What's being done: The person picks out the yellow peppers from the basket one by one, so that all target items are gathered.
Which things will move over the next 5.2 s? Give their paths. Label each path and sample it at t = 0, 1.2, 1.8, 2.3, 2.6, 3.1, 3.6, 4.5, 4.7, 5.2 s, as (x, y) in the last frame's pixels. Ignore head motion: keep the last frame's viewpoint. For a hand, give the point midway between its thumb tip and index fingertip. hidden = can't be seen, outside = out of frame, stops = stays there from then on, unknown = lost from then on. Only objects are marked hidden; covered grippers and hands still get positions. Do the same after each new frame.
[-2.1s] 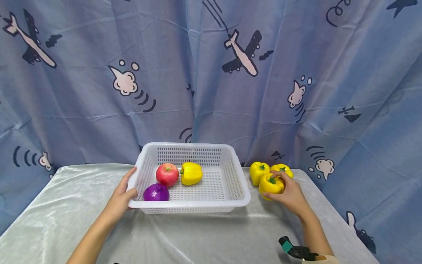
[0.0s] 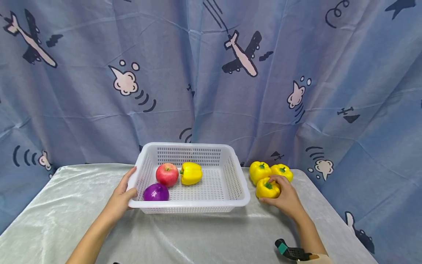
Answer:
right hand: (272, 189) (273, 184) (268, 176) (252, 170) (238, 165) (211, 162) (196, 161) (189, 171) (190, 172) (194, 172)

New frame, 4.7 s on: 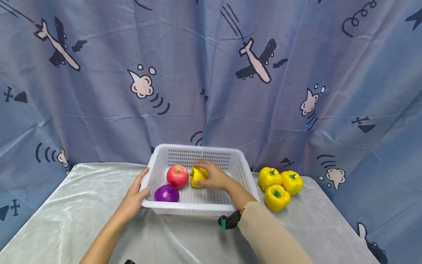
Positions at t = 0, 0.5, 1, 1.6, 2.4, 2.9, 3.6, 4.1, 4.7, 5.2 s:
yellow bell pepper: (200, 177) (203, 179) (205, 180) (205, 180) (217, 166) (231, 171) (265, 181) (282, 183) (284, 187) (301, 189)
right hand: (201, 174) (204, 175) (207, 177) (208, 179) (221, 166) (236, 170) (270, 179) (286, 178) (289, 186) (305, 190)

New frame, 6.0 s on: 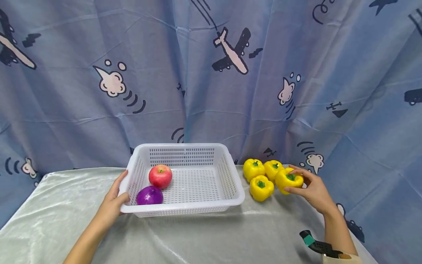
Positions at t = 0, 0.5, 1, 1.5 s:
yellow bell pepper: (289, 181) (287, 185) (286, 188) (285, 189)
right hand: (293, 180) (292, 183) (290, 187) (289, 188)

